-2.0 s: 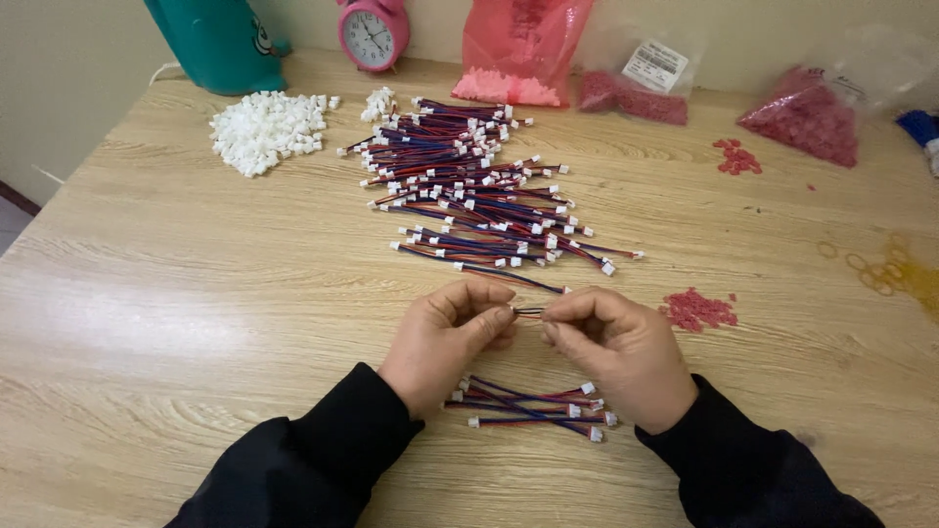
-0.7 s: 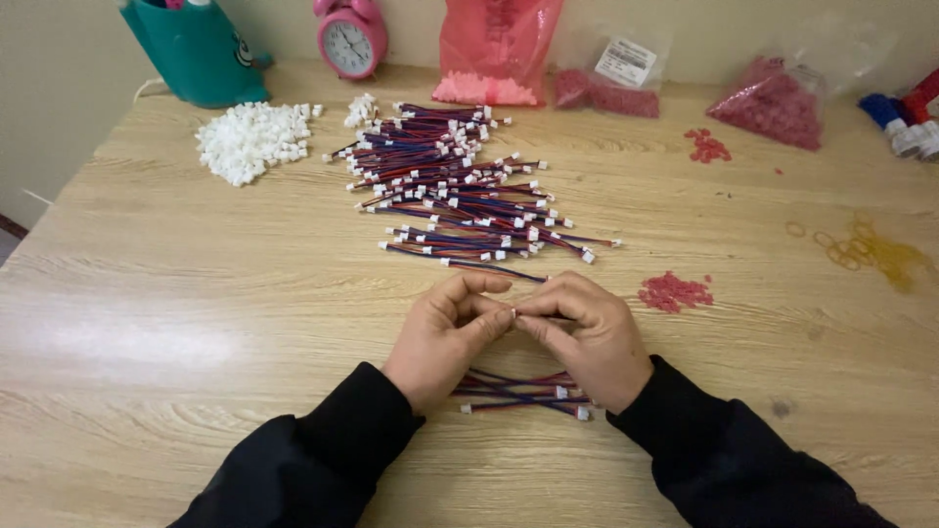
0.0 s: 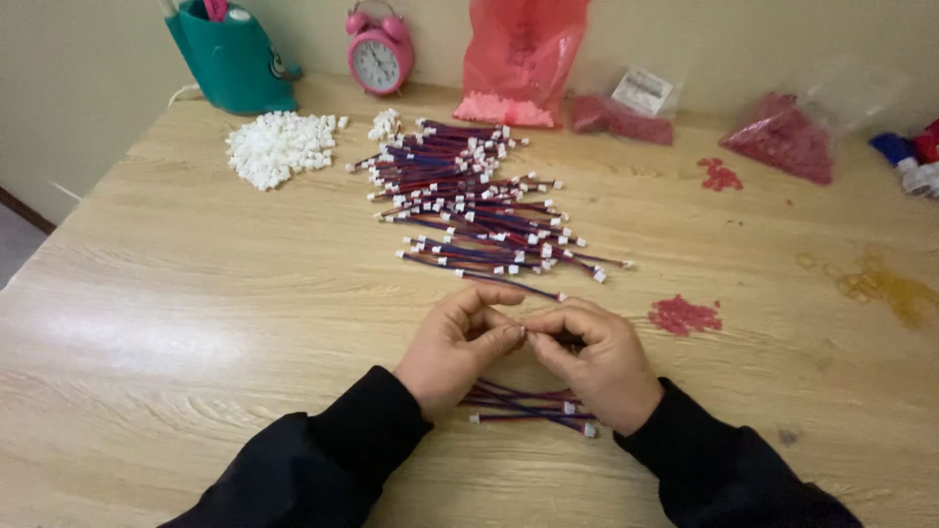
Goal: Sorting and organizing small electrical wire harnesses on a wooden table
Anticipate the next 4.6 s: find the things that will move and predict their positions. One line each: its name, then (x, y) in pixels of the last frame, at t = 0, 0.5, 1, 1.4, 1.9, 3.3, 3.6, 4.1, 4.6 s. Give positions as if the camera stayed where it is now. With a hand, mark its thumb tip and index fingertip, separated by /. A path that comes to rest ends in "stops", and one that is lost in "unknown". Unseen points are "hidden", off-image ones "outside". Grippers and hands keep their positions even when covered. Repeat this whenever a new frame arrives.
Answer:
wire harness with white connectors: (566, 340) (561, 368) stops
wire harness with white connectors: (512, 283) (511, 283) (514, 288) (505, 273) (507, 284) (526, 312) (519, 311) (521, 311) (546, 305)
left hand: (522, 332)/(521, 299) (448, 280)/(450, 267) (466, 289)/(464, 281) (460, 284)/(469, 275) (465, 289)/(476, 280) (485, 295)/(489, 281) (484, 292)/(487, 281) (484, 292)/(486, 283) (495, 298)/(488, 280)
right hand: (531, 336)/(525, 325) (613, 285)/(600, 269) (692, 319)/(690, 307) (648, 316)/(654, 313) (677, 299)/(676, 290) (526, 300)/(521, 283) (521, 303)/(521, 291) (531, 312)/(530, 301) (515, 306)/(518, 259)

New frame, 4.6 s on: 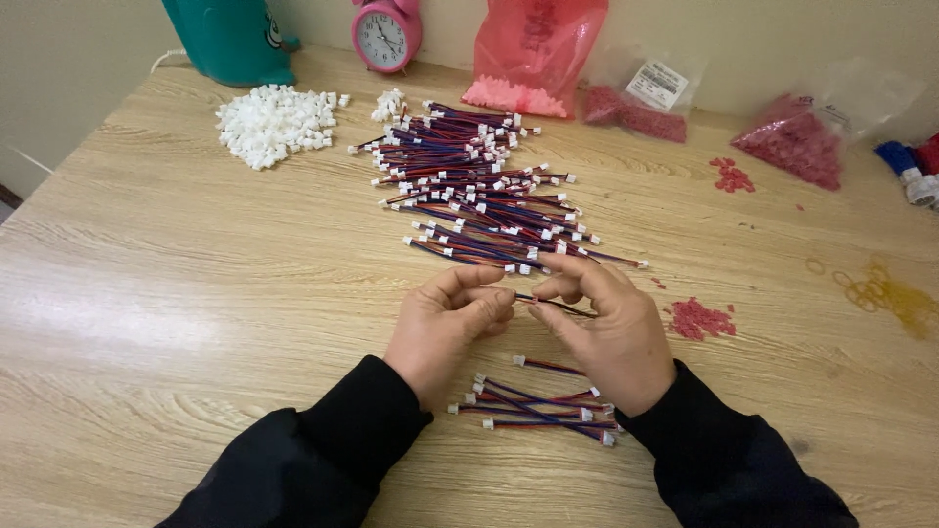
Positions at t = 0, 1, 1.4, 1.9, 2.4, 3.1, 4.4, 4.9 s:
bunch of wire harnesses: (537, 411) (537, 411) (537, 411) (537, 411) (537, 411) (537, 411) (271, 350) (180, 321)
wire harness with white connectors: (563, 307) (556, 310) (530, 304) (562, 308) (570, 316) (565, 320) hidden hidden
left hand: (508, 296)/(499, 277) (507, 296)/(500, 280) (505, 295)/(498, 281) (510, 296)/(502, 279) (513, 304)/(506, 280) (513, 308)/(509, 280) (277, 356)/(277, 350) (391, 293)/(400, 271)
right hand: (533, 307)/(540, 258) (561, 281)/(555, 266) (542, 303)/(542, 278) (522, 304)/(519, 288) (521, 312)/(523, 291) (523, 314)/(517, 304) (649, 296)/(634, 283) (515, 292)/(515, 282)

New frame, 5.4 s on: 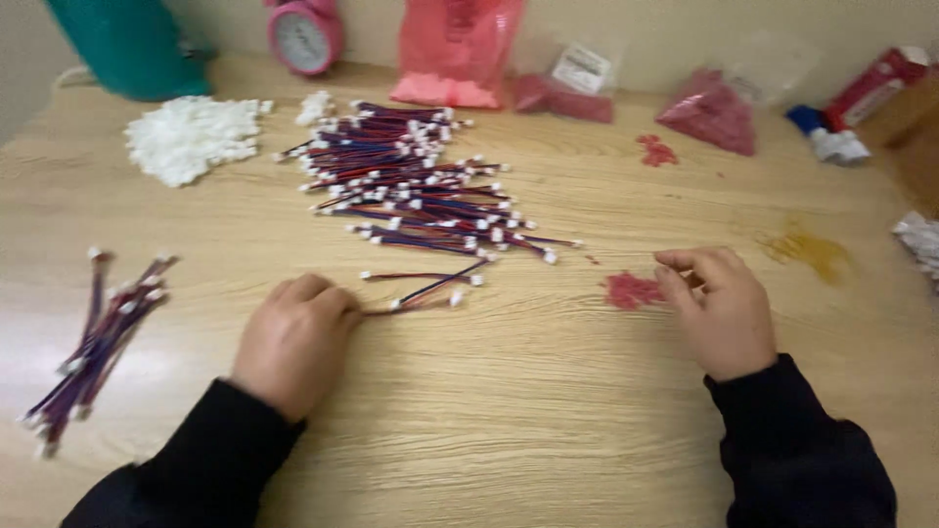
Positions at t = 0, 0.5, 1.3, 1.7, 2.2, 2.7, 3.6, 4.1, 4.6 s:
wire harness with white connectors: (403, 308) (470, 305) (479, 300) (477, 310) (492, 311) (500, 331) (499, 338) (499, 333) (501, 341)
left hand: (359, 308)/(355, 317) (419, 321)/(419, 322) (434, 312)/(440, 309) (436, 311)/(442, 313) (449, 326)/(446, 319) (452, 326)/(448, 306) (450, 333)/(445, 312) stops
right hand: (665, 272)/(660, 262) (593, 258)/(602, 258) (553, 257)/(553, 243) (493, 328)/(489, 302) (461, 322)/(466, 310) (459, 341)/(455, 332) (456, 345)/(452, 336) stops

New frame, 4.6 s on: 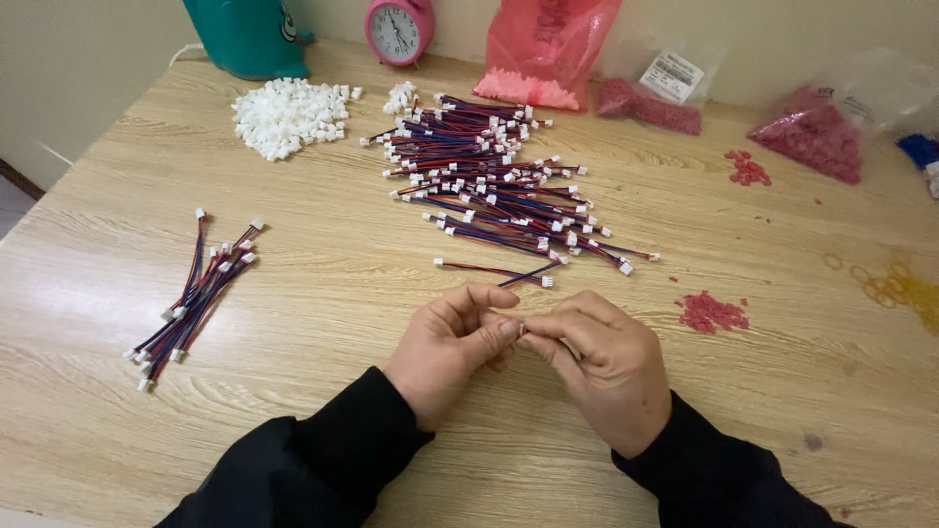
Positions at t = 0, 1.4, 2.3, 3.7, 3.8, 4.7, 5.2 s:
wire harness with white connectors: (565, 343) (280, 269) (267, 279) stops
wire harness with white connectors: (525, 276) (516, 283) (570, 332) (534, 332) stops
left hand: (516, 328)/(513, 305) (216, 291)/(214, 272) (504, 333)/(514, 328) (495, 328)/(505, 324) (498, 328)/(507, 322) (497, 324)/(505, 318) (497, 327)/(503, 312)
right hand: (522, 337)/(522, 326) (554, 292)/(542, 263) (597, 337)/(597, 334) (565, 328)/(550, 321) (563, 332)/(555, 325) (564, 344)/(550, 333) (562, 345)/(548, 333)

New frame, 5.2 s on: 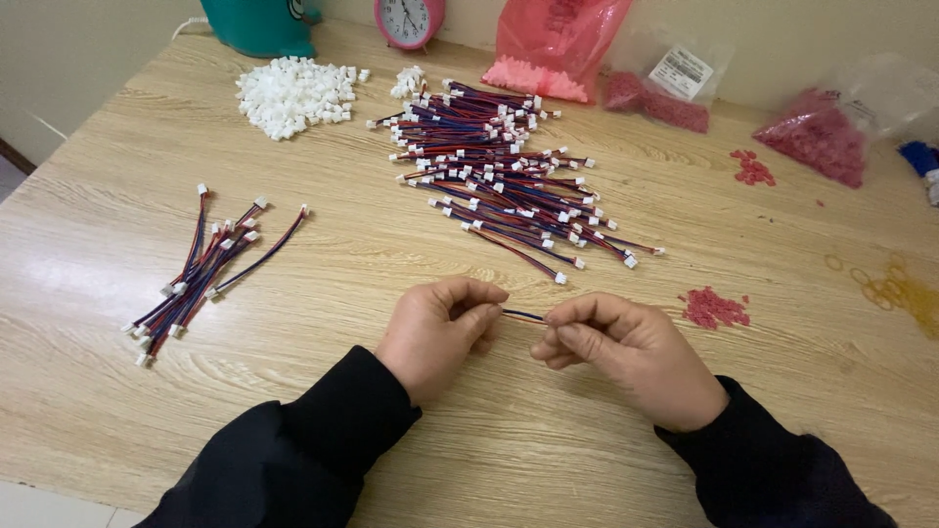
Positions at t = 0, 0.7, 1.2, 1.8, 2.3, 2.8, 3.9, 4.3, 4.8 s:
wire harness with white connectors: (533, 317) (538, 315) (568, 329) (567, 337) (567, 337) (556, 386) stops
wire harness with white connectors: (515, 246) (515, 246) (515, 246) (515, 246) (515, 246) (514, 245) (534, 276) (545, 268) (518, 299)
left hand: (497, 314)/(503, 300) (505, 311)/(506, 289) (517, 323)/(511, 301) (513, 326)/(513, 301) (515, 331)/(514, 306) (460, 259)/(475, 234) (474, 280)/(481, 278) (498, 297)/(497, 279) (502, 299)/(505, 288)
right hand: (563, 333)/(549, 321) (548, 330)/(546, 322) (523, 331)/(526, 299) (521, 332)/(522, 323) (530, 332)/(519, 328) (634, 290)/(612, 265) (680, 286)/(690, 293) (636, 298)/(616, 286) (528, 321)/(521, 312)

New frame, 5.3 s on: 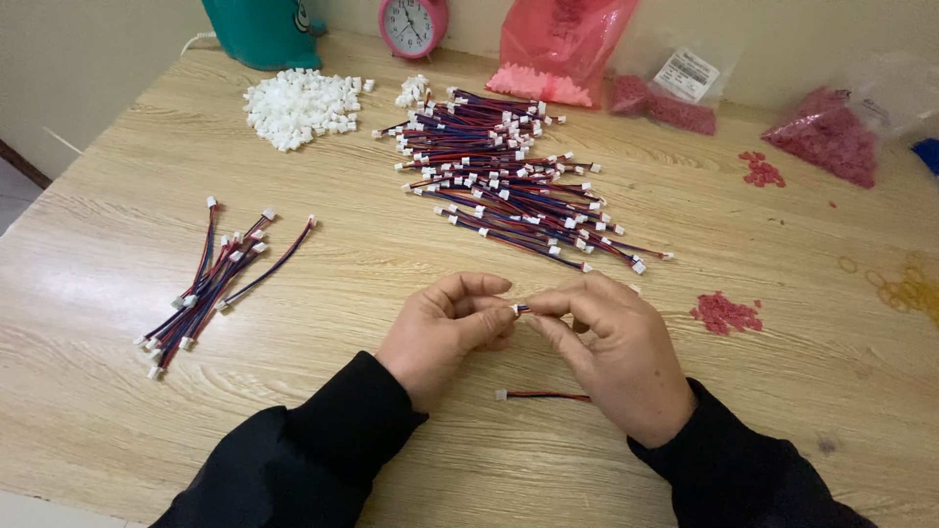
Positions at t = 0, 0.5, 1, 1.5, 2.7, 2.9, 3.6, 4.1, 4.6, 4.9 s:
wire harness with white connectors: (540, 311) (547, 313) (558, 323) (562, 323) (561, 333) (562, 330) (568, 343) (551, 392) stops
wire harness with white connectors: (536, 249) (536, 249) (536, 249) (536, 249) (536, 249) (536, 249) (536, 249) (530, 249) (544, 315) (532, 320)
left hand: (510, 315)/(504, 291) (512, 320)/(509, 294) (512, 322)/(510, 292) (511, 322)/(507, 292) (511, 323)/(512, 295) (511, 321)/(516, 299) (520, 337)/(527, 310) (501, 331)/(510, 332) (487, 300)/(491, 292) (492, 308)/(500, 302)
right hand: (532, 318)/(526, 309) (528, 322)/(528, 308) (522, 324)/(521, 318) (532, 326)/(528, 313) (524, 331)/(522, 322) (519, 328)/(518, 321) (531, 336)/(523, 338) (568, 275)/(582, 263) (589, 333)/(588, 319) (723, 278)/(715, 284)

